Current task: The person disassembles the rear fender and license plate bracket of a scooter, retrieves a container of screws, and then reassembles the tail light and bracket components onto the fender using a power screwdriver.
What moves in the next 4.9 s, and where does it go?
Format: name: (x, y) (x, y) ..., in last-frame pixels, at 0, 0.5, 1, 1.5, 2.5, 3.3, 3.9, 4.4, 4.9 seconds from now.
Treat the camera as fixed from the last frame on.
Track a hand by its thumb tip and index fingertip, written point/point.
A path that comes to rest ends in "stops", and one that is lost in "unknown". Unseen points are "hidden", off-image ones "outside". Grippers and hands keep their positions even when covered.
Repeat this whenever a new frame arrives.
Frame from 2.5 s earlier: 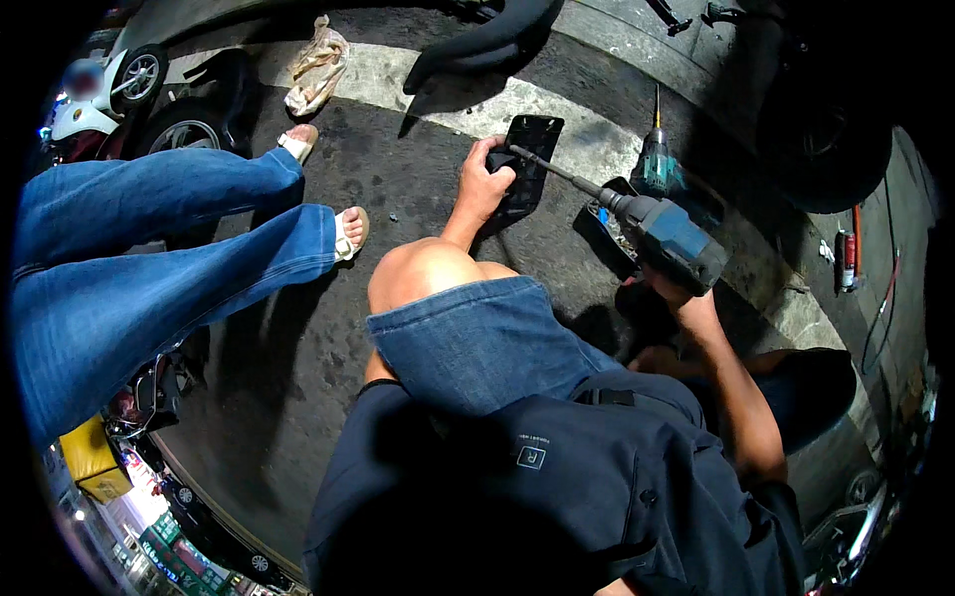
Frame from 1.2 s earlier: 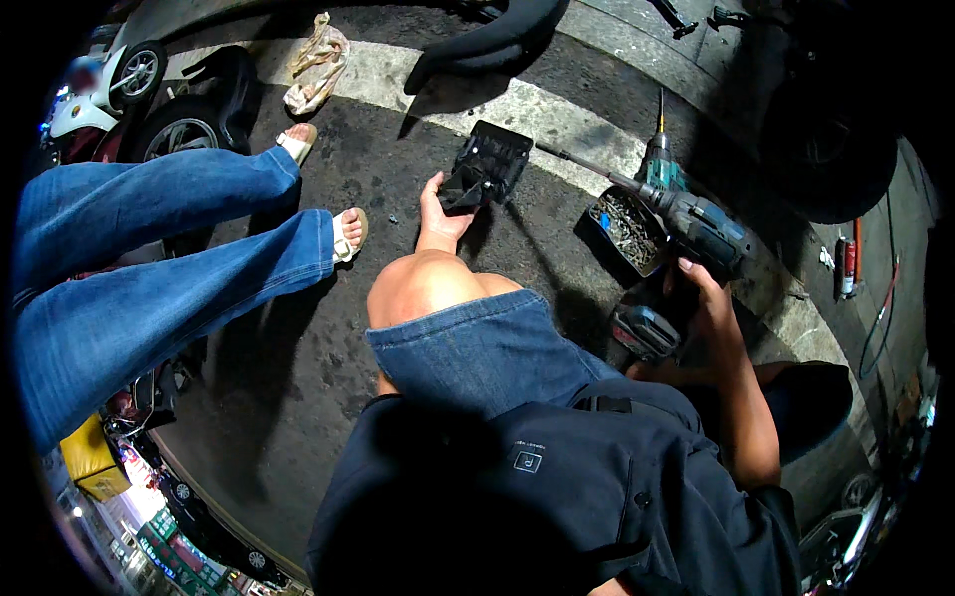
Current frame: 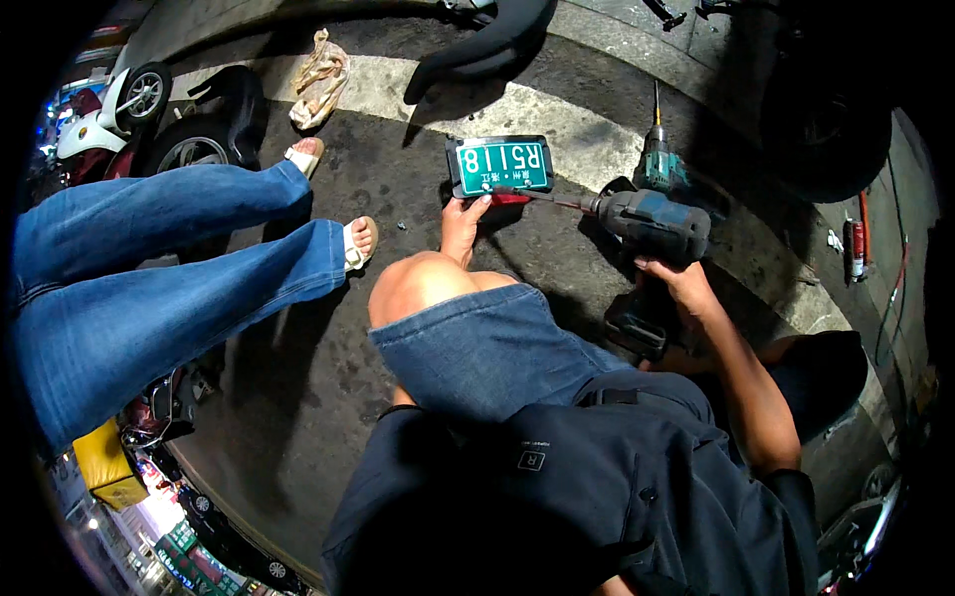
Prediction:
blue-black cordless impact driver: (657, 228) (653, 234) (662, 218) (657, 229) (654, 210) (661, 205) (662, 212) (667, 212) (622, 242)
long metal socket extension: (549, 198) (540, 192) (548, 178) (548, 182) (541, 182) (547, 177) (551, 184) (547, 182) (550, 169)
green license plate in black holder: (501, 165) (515, 160) (502, 133) (499, 150) (500, 154) (495, 145) (508, 154) (500, 155) (495, 163)
red tail light with black housing: (509, 198) (515, 196) (520, 163) (520, 180) (514, 187) (514, 176) (514, 190) (511, 189) (507, 195)
left hand: (487, 197)/(483, 186) (495, 189)/(491, 183) (502, 181)/(488, 178) (505, 180)/(501, 174) (499, 191)/(493, 183) (501, 190)/(493, 185) (501, 193)/(493, 185) (494, 189)/(489, 182) (490, 199)/(487, 187)
right hand: (641, 263)/(643, 244) (640, 262)/(646, 226) (649, 251)/(650, 221) (636, 257)/(639, 241) (634, 246)/(636, 227) (645, 233)/(646, 223) (645, 246)/(648, 230) (649, 246)/(652, 234) (613, 272)/(615, 242)

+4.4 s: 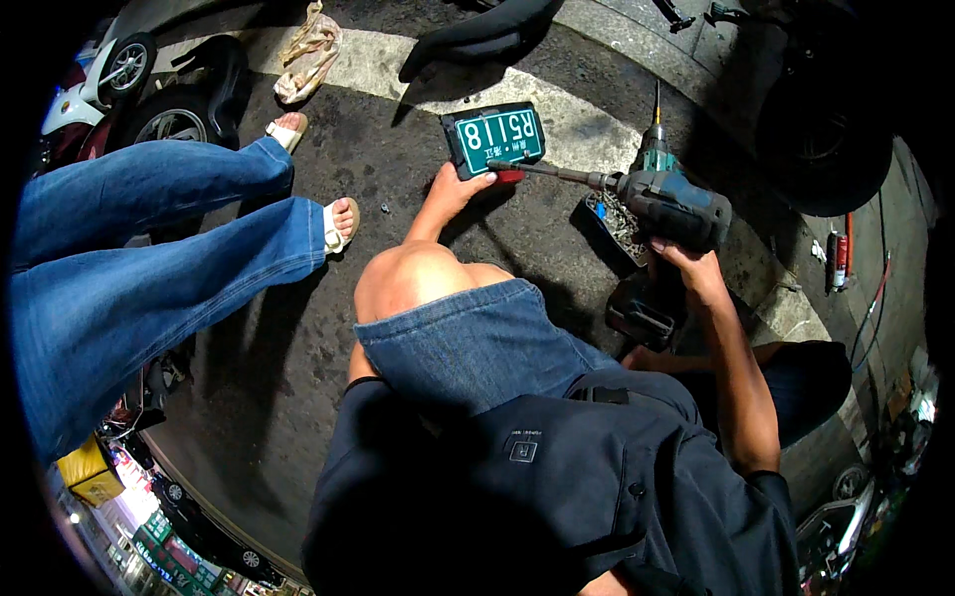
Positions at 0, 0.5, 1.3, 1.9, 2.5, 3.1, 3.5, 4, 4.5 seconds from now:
blue-black cordless impact driver: (675, 212) (622, 238) (588, 258) stops
long metal socket extension: (549, 171) (552, 158) (588, 178) (588, 178) (588, 178) (588, 178) (588, 178) hidden hidden
green license plate in black holder: (495, 140) (490, 148) (551, 122) (551, 122) (551, 122) (551, 122) (551, 122) hidden hidden
red tail light with black housing: (507, 176) (502, 182) (471, 206) (499, 176) (626, 145) (643, 134) (665, 89) (766, 29) outside
black plastic rear fender: (480, 33) (480, 33) (480, 33) (480, 33) outside outside outside outside outside
left hand: (490, 175)/(484, 167) (485, 185)/(481, 172) (438, 178)/(445, 170) (504, 106)/(509, 101) (497, 25)/(472, 5) outside outside outside outside
right hand: (655, 245)/(657, 232) (613, 269)/(614, 237) (626, 267)/(632, 255) (539, 167)/(532, 142) (657, 144)/(644, 141) (667, 134)/(656, 132) (702, 111)/(689, 85) (788, 79)/(767, 23) (746, 50)/(719, 19)

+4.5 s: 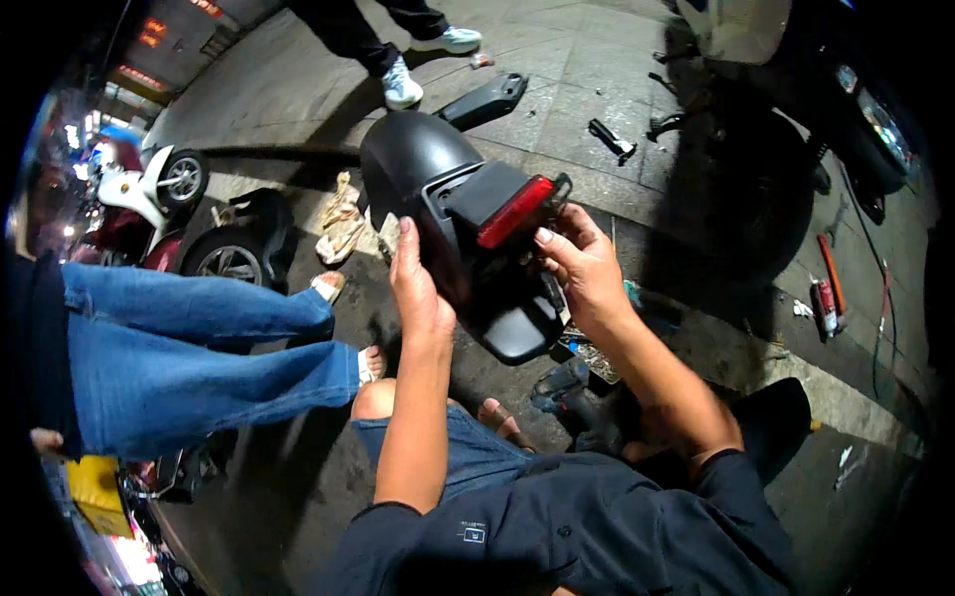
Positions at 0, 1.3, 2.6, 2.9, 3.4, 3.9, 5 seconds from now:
red tail light with black housing: (504, 207) (599, 274) (622, 265) (661, 197) (615, 235) (603, 232) (595, 220)
black plastic rear fender: (452, 223) (567, 226) (582, 249) (564, 269) (505, 205) (512, 186) (565, 274)
left hand: (405, 222)/(423, 208) (530, 232)/(545, 232) (558, 235)/(562, 232) (525, 235)/(541, 234) (526, 236)/(484, 221) (564, 243)/(504, 225) (529, 228)/(538, 223)
right hand: (544, 231)/(542, 208) (595, 219)/(613, 207) (656, 272)/(651, 239) (695, 211)/(660, 218) (638, 233)/(625, 217) (623, 228)/(614, 231) (600, 238)/(602, 206)

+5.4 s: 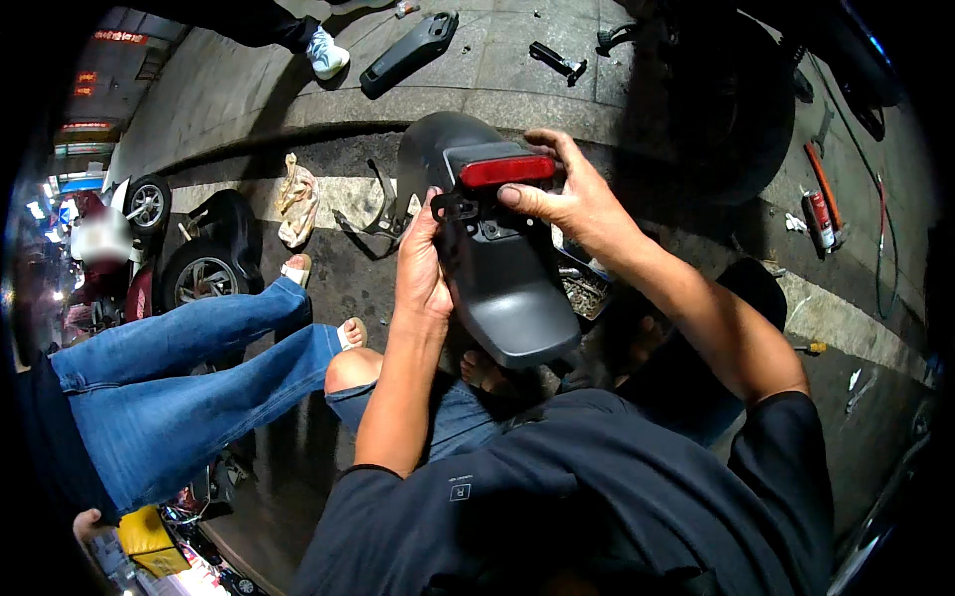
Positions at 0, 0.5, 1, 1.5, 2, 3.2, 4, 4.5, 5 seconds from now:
red tail light with black housing: (501, 170) (493, 174) (491, 171) (486, 186) (478, 208) hidden hidden hidden hidden
black plastic rear fender: (489, 238) (470, 237) (481, 237) (504, 247) (495, 258) (374, 245) (252, 268) (192, 295) (178, 279)
U-shaped metal bracket: (376, 223) (376, 223) (376, 223) (376, 223) (376, 223) (376, 223) (376, 223) (378, 224) (350, 232)
left hand: (433, 198)/(452, 186) (420, 197)/(439, 180) (426, 203)/(444, 188) (421, 204)/(469, 201) (452, 221)/(459, 208) (320, 199)/(311, 172) (177, 263)/(188, 244) (165, 314)/(183, 285) (183, 275)/(190, 271)
right hand: (504, 201)/(529, 138) (513, 204)/(518, 155) (508, 215)/(510, 170) (507, 223)/(529, 175) (501, 240)/(520, 188) (357, 173)/(363, 144) (451, 248)/(460, 237) (381, 224)/(392, 210) (356, 203)/(354, 209)

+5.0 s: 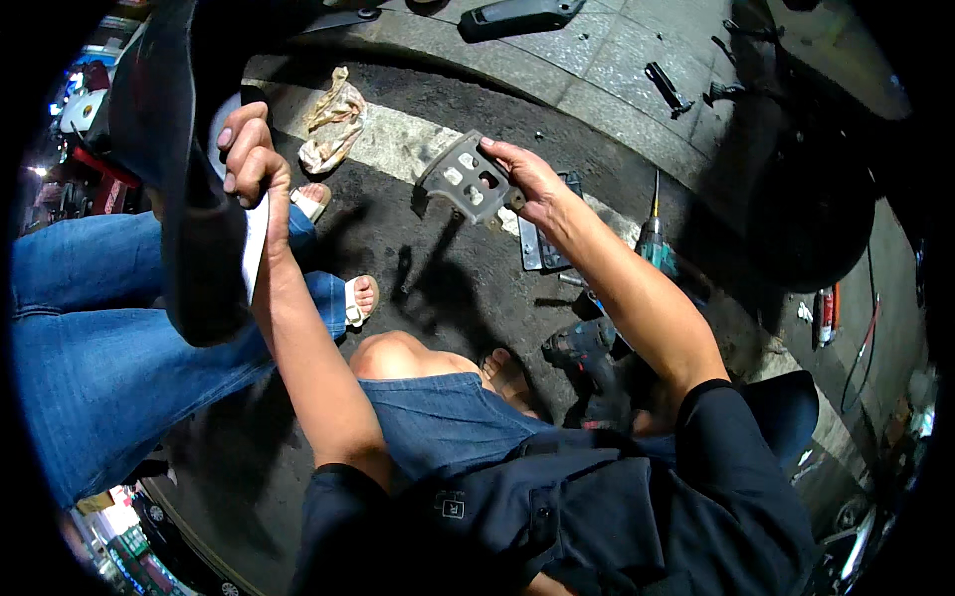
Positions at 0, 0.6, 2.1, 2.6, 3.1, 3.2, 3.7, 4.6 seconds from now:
red tail light with black housing: hidden hidden hidden hidden (81, 166) (62, 200) hidden hidden
black plastic rear fender: (187, 156) (137, 202) (178, 283) (172, 226) (174, 118) (159, 116) (149, 307) (365, 184)
U-shaped metal bracket: (469, 176) (505, 183) (552, 178) stops
left hand: (199, 149)/(214, 148) (159, 192)/(186, 187) (156, 212)/(188, 135) (184, 187)/(207, 148) (204, 146)/(227, 140) (204, 138)/(213, 147) (153, 245)/(181, 194) (213, 136)/(235, 109)
right hand: (483, 141)/(472, 148) (528, 149)/(518, 154) (536, 260)/(536, 253) (481, 185)/(479, 180) (483, 190)/(487, 177) (471, 169)/(479, 153) (586, 201)/(575, 199) (464, 219)/(454, 214)

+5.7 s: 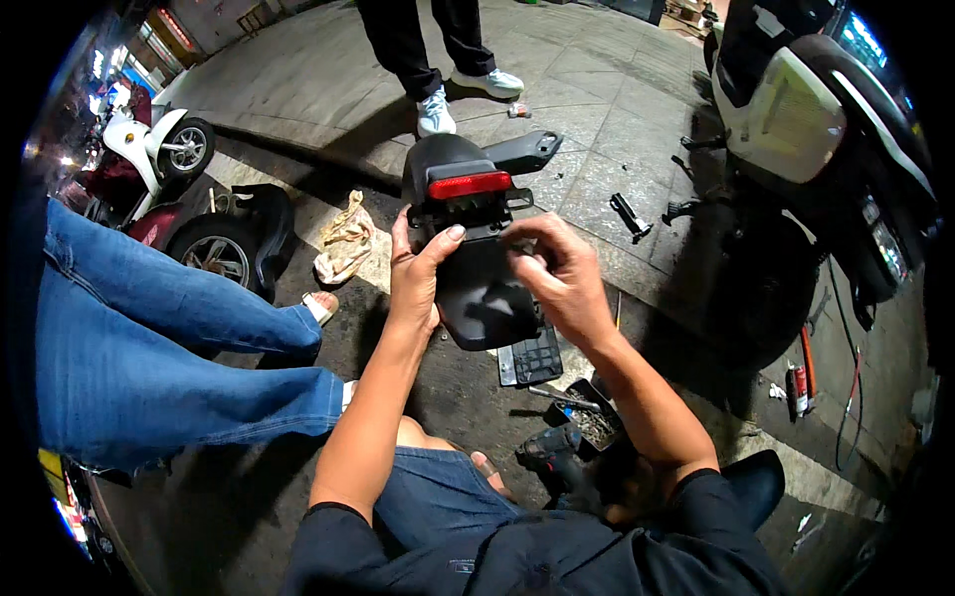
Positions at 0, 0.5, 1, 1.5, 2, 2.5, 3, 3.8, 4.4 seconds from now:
red tail light with black housing: (469, 185) (577, 239) (603, 244) (582, 254) (550, 217) (534, 226) (433, 264) (441, 269) (446, 272)
black plastic rear fender: (475, 253) (562, 316) (578, 321) (532, 307) (557, 312) (597, 290) (530, 273) (495, 244) (525, 294)
left hand: (459, 235)/(427, 202) (559, 294)/(513, 245) (563, 291)/(525, 247) (548, 294)/(499, 247) (523, 279)/(514, 249) (527, 267)/(563, 263) (534, 319)/(542, 324) (497, 313)/(501, 321) (449, 311)/(520, 312)
right hand: (520, 260)/(515, 238) (588, 304)/(590, 286) (605, 312)/(607, 297) (570, 313)/(571, 294) (638, 290)/(589, 291) (642, 306)/(612, 275) (670, 227)/(642, 233) (491, 300)/(473, 263) (513, 318)/(500, 298)

